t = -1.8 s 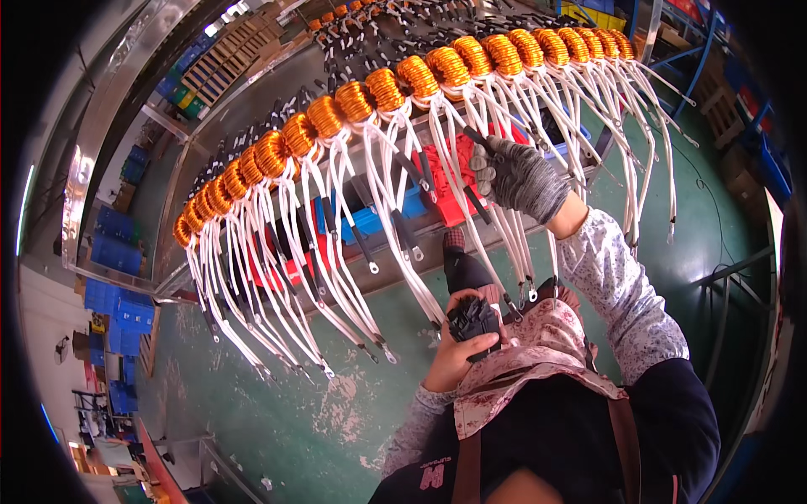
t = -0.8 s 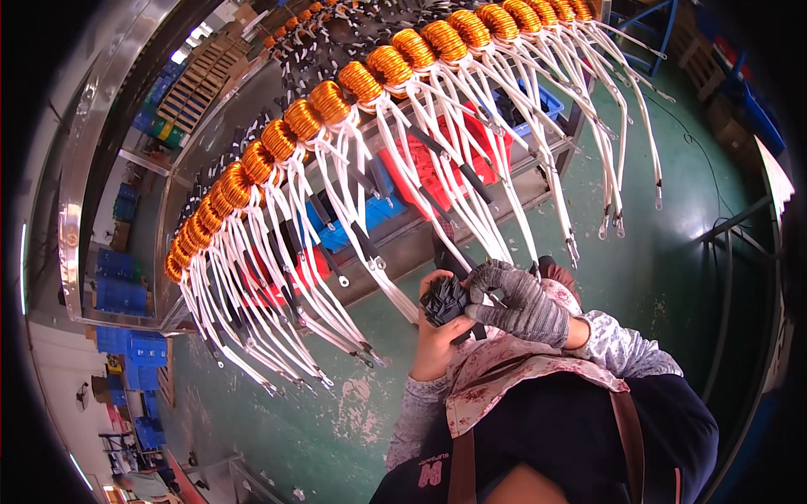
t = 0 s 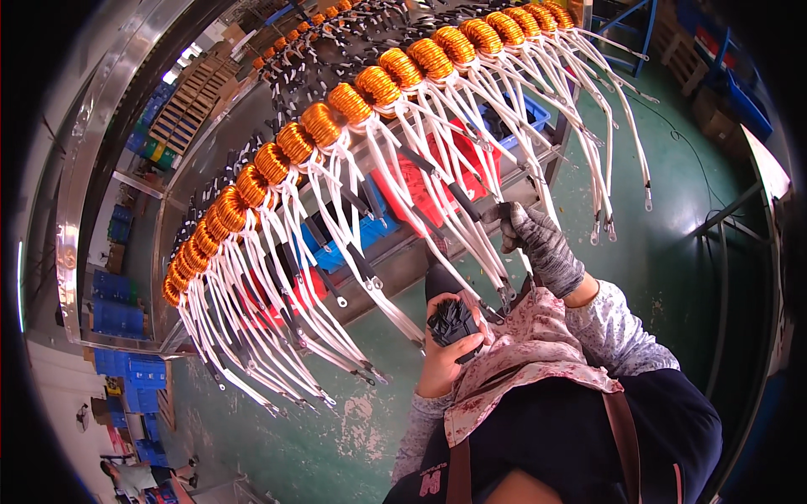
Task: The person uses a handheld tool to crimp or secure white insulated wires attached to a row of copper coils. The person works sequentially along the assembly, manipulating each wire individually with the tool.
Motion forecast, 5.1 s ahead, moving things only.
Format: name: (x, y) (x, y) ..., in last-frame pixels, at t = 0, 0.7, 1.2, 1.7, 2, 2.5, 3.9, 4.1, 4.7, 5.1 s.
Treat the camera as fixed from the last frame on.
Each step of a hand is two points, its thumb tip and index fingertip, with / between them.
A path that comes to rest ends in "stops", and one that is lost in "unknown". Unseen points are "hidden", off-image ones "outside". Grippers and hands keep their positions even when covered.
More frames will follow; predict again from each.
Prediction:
bundle of black sleeves: (451, 324) (462, 326) (469, 326) (465, 316) (463, 297) (498, 275) (446, 309) (451, 314) stops
black heat-shrink sleeve: (493, 214) (484, 195) (470, 183) (481, 177) stops
black heat-shrink sleeve: hidden hidden hidden hidden hidden (520, 255) (494, 218) (491, 132) (503, 146) (483, 141)
left hand: (481, 337)/(459, 298) (489, 339)/(467, 303) (495, 341)/(476, 301) (492, 327)/(469, 288) (494, 307)/(466, 268) (525, 290)/(504, 247) (477, 323)/(445, 281) (477, 328)/(452, 286) stops
right hand: (515, 206)/(493, 219) (491, 183)/(479, 193) (479, 166)/(468, 184) (489, 170)/(488, 189) (496, 252)/(493, 260) (535, 265)/(524, 255) (514, 214)/(494, 212) (509, 134)/(494, 134) (506, 161)/(504, 144) (495, 156)/(488, 135)

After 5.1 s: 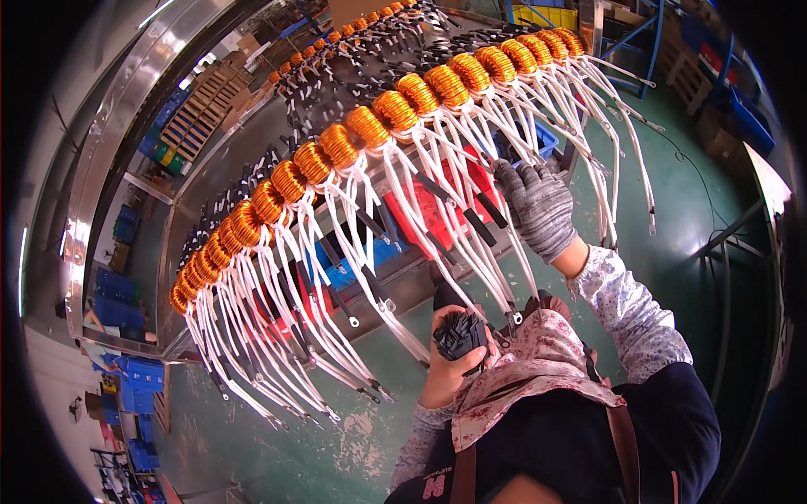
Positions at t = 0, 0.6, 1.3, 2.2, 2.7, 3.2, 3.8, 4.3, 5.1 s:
bundle of black sleeves: (459, 336) (453, 338) (465, 336) (461, 324) (493, 349) (498, 379) (497, 363) (501, 361) (497, 345)
black heat-shrink sleeve: (496, 169) (481, 157) stops
black heat-shrink sleeve: hidden hidden hidden (481, 305) (512, 187) (501, 197) (488, 193) (487, 165) (485, 156)
left hand: (484, 349)/(464, 309) (476, 351)/(455, 311) (489, 350)/(468, 308) (488, 338)/(460, 293) (517, 369)/(506, 327) (514, 388)/(509, 358) (516, 382)/(510, 346) (518, 380)/(512, 345) (517, 362)/(507, 326)
right hand: (507, 184)/(501, 163) (489, 169)/(492, 154) (490, 171)/(491, 156) (488, 329)/(482, 298) (522, 183)/(502, 195) (508, 187)/(490, 200) (495, 180)/(482, 196) (492, 166)/(476, 179) (490, 156)/(484, 166)

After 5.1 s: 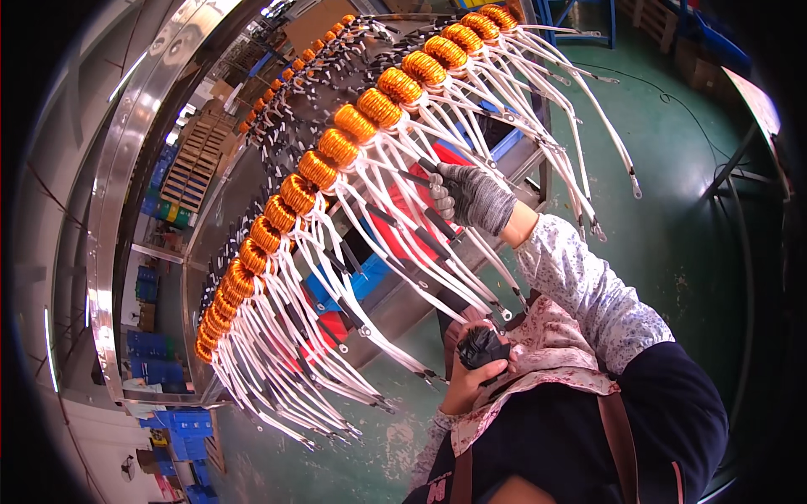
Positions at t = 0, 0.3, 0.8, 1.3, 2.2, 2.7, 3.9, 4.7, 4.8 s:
bundle of black sleeves: (482, 349) (462, 340) (461, 343) (475, 350) (473, 352) (480, 348) (452, 339) stops
black heat-shrink sleeve: hidden hidden (498, 242) (520, 221) (465, 208) (462, 202) (470, 204) stops
black heat-shrink sleeve: hidden hidden hidden hidden hidden hidden (465, 322) (479, 279) (490, 257)
left hand: (503, 364)/(490, 328) (489, 351)/(469, 316) (487, 354)/(470, 320) (501, 361)/(485, 327) (494, 366)/(483, 327) (500, 363)/(486, 323) (477, 349)/(457, 314) stops
right hand: (440, 163)/(434, 176) (475, 249)/(475, 264) (520, 232)/(506, 239) (523, 211)/(509, 226) (479, 200)/(475, 220) (469, 191)/(469, 210) (478, 331)/(469, 313) (496, 280)/(483, 279) (514, 247)/(500, 249)

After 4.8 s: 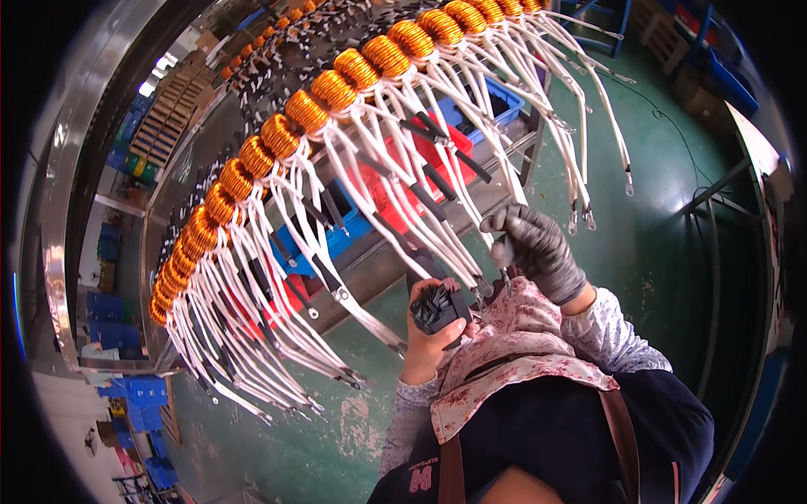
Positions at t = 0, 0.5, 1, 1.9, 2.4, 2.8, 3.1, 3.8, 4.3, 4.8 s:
bundle of black sleeves: (438, 310) (458, 323) (454, 321) (450, 320) (459, 320) (456, 319) (448, 312) (442, 319) stops
black heat-shrink sleeve: (490, 223) (539, 179) (516, 164) (479, 155) (482, 147) (489, 149) (491, 158) stops
black heat-shrink sleeve: hidden hidden hidden hidden hidden hidden hidden (513, 143) (505, 132) (490, 114)
left hand: (463, 322)/(442, 286) (476, 340)/(470, 294) (472, 337)/(466, 294) (470, 335)/(461, 295) (477, 336)/(467, 293) (475, 334)/(463, 289) (471, 325)/(455, 285) (468, 331)/(451, 296) stops
right hand: (516, 217)/(498, 218) (553, 174)/(535, 180) (520, 156)/(511, 168) (495, 151)/(482, 167) (493, 139)/(490, 157) (503, 140)/(492, 155) (481, 288)/(485, 280) (529, 140)/(512, 148) (510, 123)/(495, 137) (501, 111)/(497, 130)

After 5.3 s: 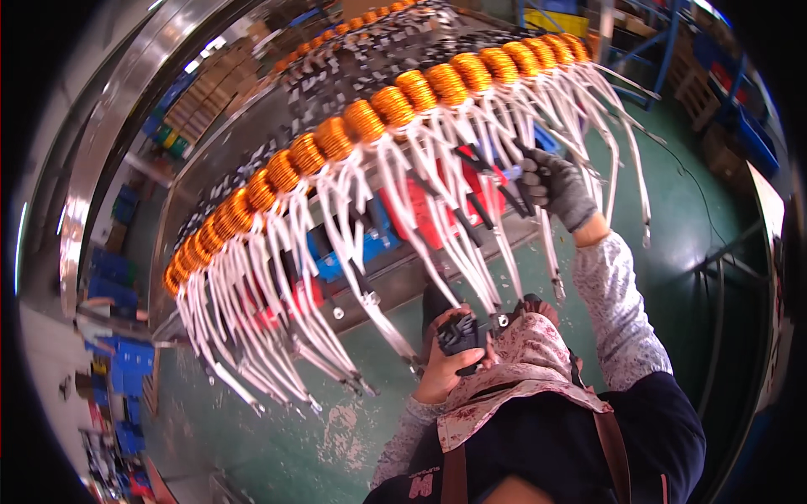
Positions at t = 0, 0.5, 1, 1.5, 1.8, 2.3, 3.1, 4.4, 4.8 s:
bundle of black sleeves: (460, 336) (469, 317) (462, 317) (464, 316) (460, 319) (460, 320) (456, 322) (462, 333) (467, 333)
black heat-shrink sleeve: hidden hidden hidden hidden hidden hidden (481, 309) (594, 193) (594, 191)
left hand: (479, 352)/(469, 313) (493, 340)/(471, 294) (485, 336)/(465, 298) (485, 334)/(462, 298) (483, 335)/(463, 300) (485, 333)/(465, 299) (479, 332)/(464, 299) (481, 345)/(468, 311) (488, 345)/(475, 311)
right hand: (534, 149)/(528, 164) (497, 320)/(494, 300) (490, 321)/(489, 293) (487, 322)/(488, 295) (483, 326)/(482, 297) (489, 325)/(488, 295) (494, 316)/(487, 299) (605, 195)/(588, 193) (603, 197)/(589, 193)

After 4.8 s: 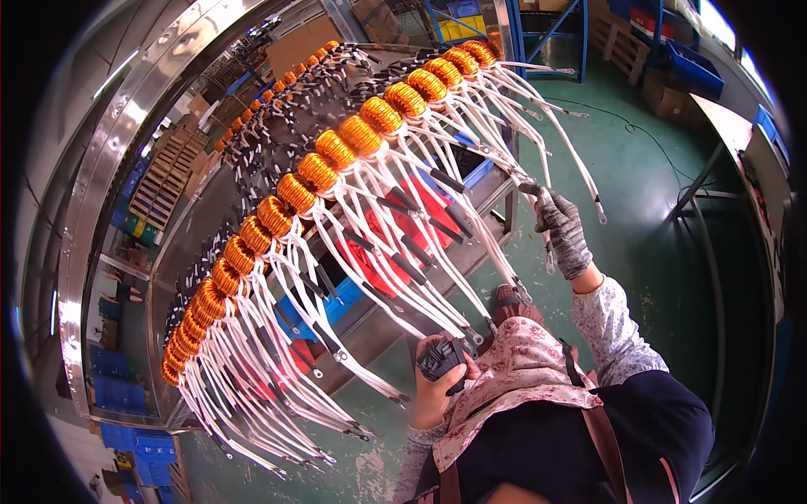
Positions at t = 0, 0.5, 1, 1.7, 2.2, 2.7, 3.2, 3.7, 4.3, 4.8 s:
black heat-shrink sleeve: (530, 189) (528, 195) (531, 198) (530, 198) (532, 196) (503, 177) (479, 177) (487, 175) (496, 177) (496, 177)
black heat-shrink sleeve: hidden hidden hidden hidden hidden hidden hidden hidden (451, 329) (470, 250)
right hand: (540, 192)/(526, 192) (539, 191)/(526, 202) (545, 192)/(528, 203) (542, 194)/(525, 199) (543, 193)/(528, 198) (506, 191)/(505, 188) (484, 169)/(471, 180) (501, 173)/(489, 188) (453, 345)/(452, 318) (482, 249)/(473, 256)

